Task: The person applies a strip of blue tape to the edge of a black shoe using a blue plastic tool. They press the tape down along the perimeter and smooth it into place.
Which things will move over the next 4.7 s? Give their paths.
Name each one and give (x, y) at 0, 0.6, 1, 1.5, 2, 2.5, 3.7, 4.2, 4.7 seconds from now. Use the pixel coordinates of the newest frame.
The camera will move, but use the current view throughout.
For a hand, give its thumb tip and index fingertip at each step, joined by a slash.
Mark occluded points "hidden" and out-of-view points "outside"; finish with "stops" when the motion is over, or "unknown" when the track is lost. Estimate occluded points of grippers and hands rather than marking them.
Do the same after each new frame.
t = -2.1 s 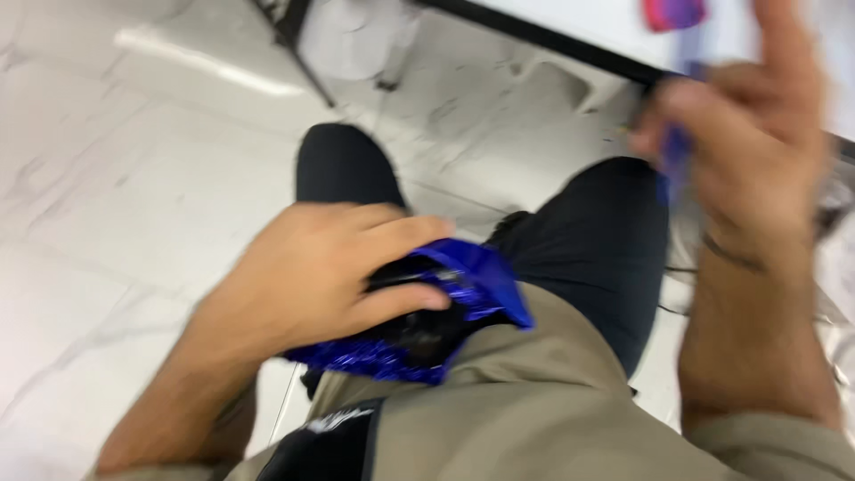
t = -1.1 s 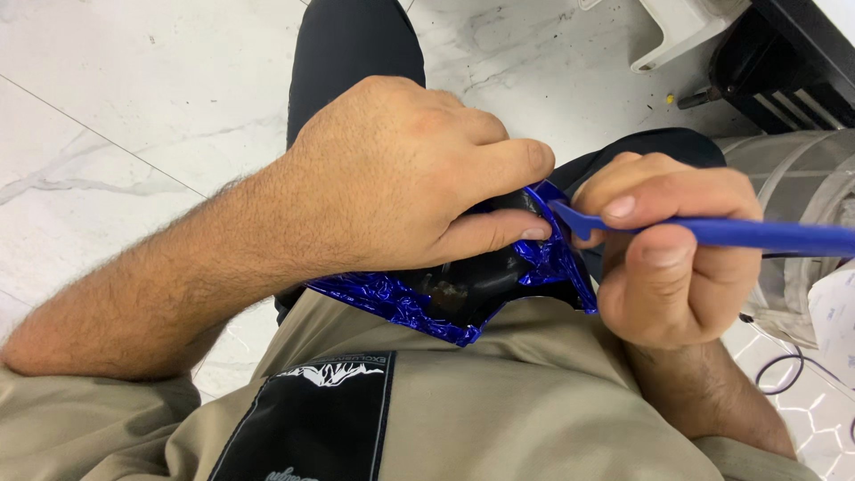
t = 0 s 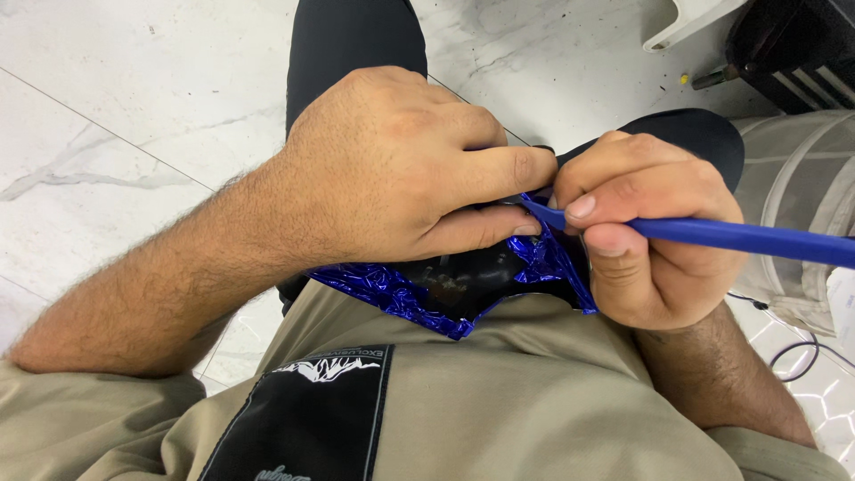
black shell wrapped in shiny blue film: (441, 270) (449, 270) (447, 272) (433, 275) (429, 271) (431, 267) (436, 267) (452, 208) (395, 128)
blue plastic tucking tool: (695, 232) (717, 245) (712, 271) (702, 294) (713, 253) (707, 270) (736, 237) (613, 237) (597, 247)
left hand: (536, 213)/(534, 170) (534, 219)/(537, 172) (537, 219)/(537, 173) (537, 220)/(541, 170) (535, 219)/(537, 158) (528, 208)/(534, 158) (528, 209)/(526, 141) (515, 218)/(503, 208) (529, 239)/(528, 236)
right hand: (605, 221)/(585, 212) (627, 239)/(600, 222) (605, 250)/(593, 232) (591, 260)/(583, 236) (624, 230)/(613, 215) (602, 232)/(596, 226) (682, 185)/(674, 139) (524, 257)/(574, 164) (517, 268)/(574, 181)

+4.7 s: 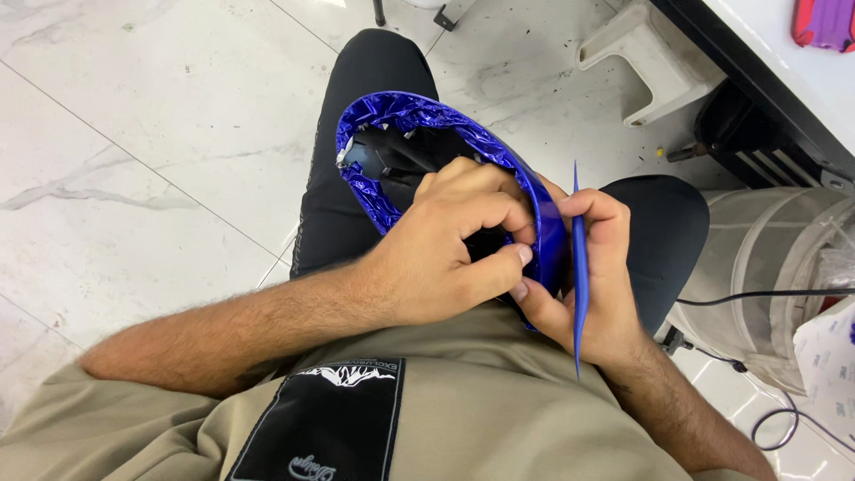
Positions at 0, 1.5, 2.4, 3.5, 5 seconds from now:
black shell wrapped in shiny blue film: (421, 160) (421, 174) (434, 174) (428, 177) (411, 291)
blue plastic tucking tool: (580, 267) (571, 269) (562, 270) (556, 268) (607, 256)
left hand: (525, 256)/(524, 253) (520, 247)/(520, 261) (505, 248)/(502, 241) (508, 248)/(507, 252) (518, 242)/(568, 223)
right hand: (513, 282)/(562, 213) (507, 288)/(556, 218) (504, 281)/(545, 217) (503, 282)/(542, 218) (571, 280)/(529, 214)

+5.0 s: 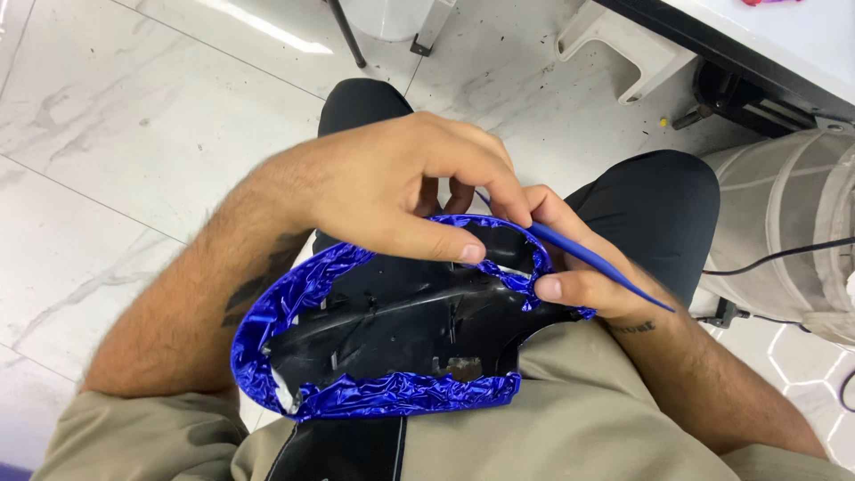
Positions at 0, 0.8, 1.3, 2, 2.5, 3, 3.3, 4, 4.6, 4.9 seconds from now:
black shell wrapped in shiny blue film: (394, 321) (396, 321) (391, 320) (399, 315) (434, 328) (438, 336) (443, 336) (458, 319) (447, 306) (445, 307)
blue plastic tucking tool: (577, 251) (687, 236) (665, 268) (681, 232) (621, 236) (622, 246) (621, 238) (610, 217) (599, 196) (598, 198)
left hand: (480, 258)/(524, 230) (495, 246)/(522, 237) (495, 233)/(529, 233) (487, 236)/(503, 227) (463, 246)/(471, 243) (469, 251)/(481, 249) (463, 232)/(475, 237) (491, 195)/(462, 226) (516, 187)/(471, 218) (497, 192)/(473, 222)
right hand: (543, 282)/(500, 224) (599, 260)/(583, 235) (563, 240)/(565, 234) (617, 209)/(584, 199) (495, 301)/(487, 242) (496, 308)/(507, 240) (499, 300)/(506, 232) (492, 284)/(503, 227) (483, 266)/(490, 231) (481, 272)/(490, 224)

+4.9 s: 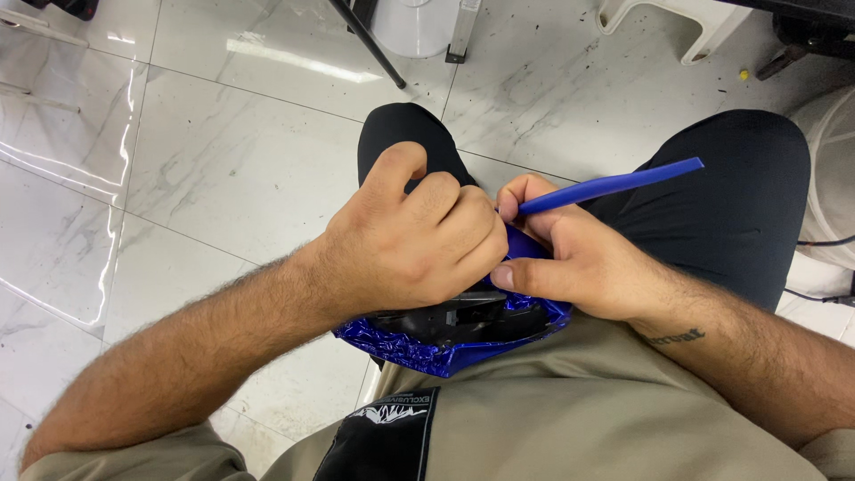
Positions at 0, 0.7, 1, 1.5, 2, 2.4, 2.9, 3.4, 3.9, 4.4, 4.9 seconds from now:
black shell wrapped in shiny blue film: (454, 314) (422, 326) (418, 345) (420, 354) (423, 355) (425, 354) (425, 358) stops
blue plastic tucking tool: (611, 184) (632, 204) (676, 197) (633, 257) (634, 266) (634, 272) (641, 272) (641, 275) (635, 279) (635, 253) (635, 254)
left hand: (474, 200)/(462, 231) (477, 263)/(483, 222) (491, 273)/(482, 239) (511, 266)/(463, 252) (516, 265)/(467, 252) (517, 265)/(467, 256) (520, 267)/(467, 258) (519, 263)/(468, 250) (524, 262)/(473, 246) (526, 268)/(477, 249) (525, 271)/(476, 250)
right hand: (496, 275)/(502, 227) (523, 275)/(510, 232) (611, 207)/(559, 212) (564, 254)/(540, 234) (546, 257)/(541, 245) (532, 257)/(530, 253) (548, 267)/(542, 260) (540, 257)/(535, 253) (532, 248)/(530, 254) (534, 243)/(534, 245) (537, 248)/(533, 247)

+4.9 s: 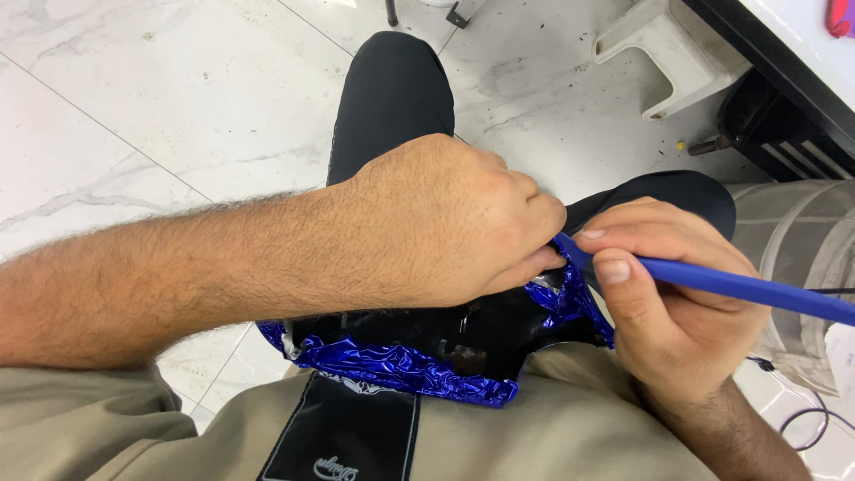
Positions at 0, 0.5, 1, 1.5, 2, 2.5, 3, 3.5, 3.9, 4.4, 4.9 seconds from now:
black shell wrapped in shiny blue film: (427, 327) (428, 326) (424, 329) (422, 328) (423, 324) (423, 324) (424, 325) (423, 325) (433, 333) (449, 340) (419, 300)
blue plastic tucking tool: (715, 281) (707, 304) (709, 292) (698, 291) (694, 276) (695, 274) (696, 276) (692, 296) (731, 293) (753, 352) (719, 292)
left hand: (560, 263)/(509, 227) (554, 260)/(505, 231) (556, 266)/(507, 232) (555, 262)/(500, 228) (559, 252)/(504, 223) (560, 252)/(504, 223) (559, 252)/(505, 224) (554, 249)/(499, 226) (560, 265)/(508, 234) (547, 281)/(547, 232) (532, 197)/(478, 202)
right hand: (605, 245)/(593, 243) (582, 249)/(574, 247) (587, 256)/(585, 237) (574, 242)/(578, 235) (577, 232)/(576, 230) (582, 238)/(586, 227) (586, 240)/(587, 229) (569, 240)/(576, 239) (629, 268)/(619, 241) (673, 306)/(636, 252) (596, 229)/(595, 210)

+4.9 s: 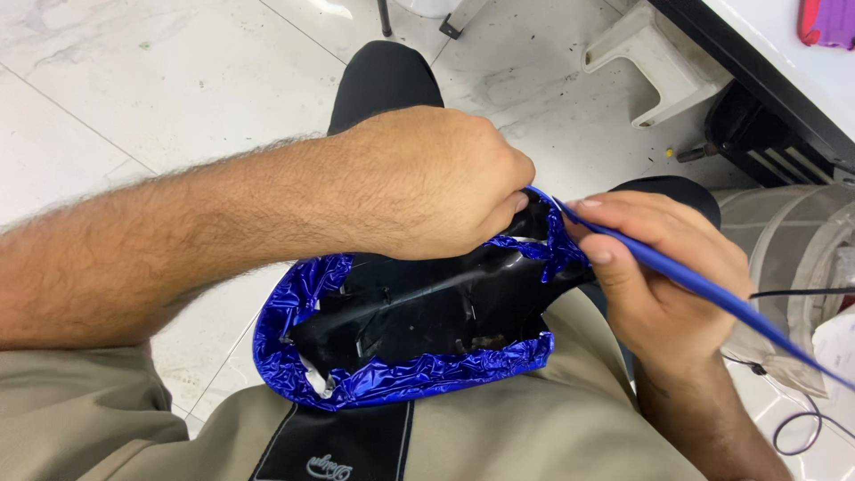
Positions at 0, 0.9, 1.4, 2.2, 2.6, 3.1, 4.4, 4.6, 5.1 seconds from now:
black shell wrapped in shiny blue film: (414, 301) (418, 303) hidden hidden hidden hidden (419, 308) (438, 299) (441, 304)
blue plastic tucking tool: (701, 287) (672, 319) (653, 316) (683, 293) (673, 311) (645, 316) (632, 178) (609, 183) (740, 257)
right hand: (584, 229)/(583, 211) (564, 235)/(573, 222) (558, 233)/(565, 224) (605, 233)/(594, 208) (580, 228)/(580, 219) (557, 238)/(565, 221) (635, 206)/(626, 193) (646, 206)/(648, 170) (634, 285)/(648, 179)

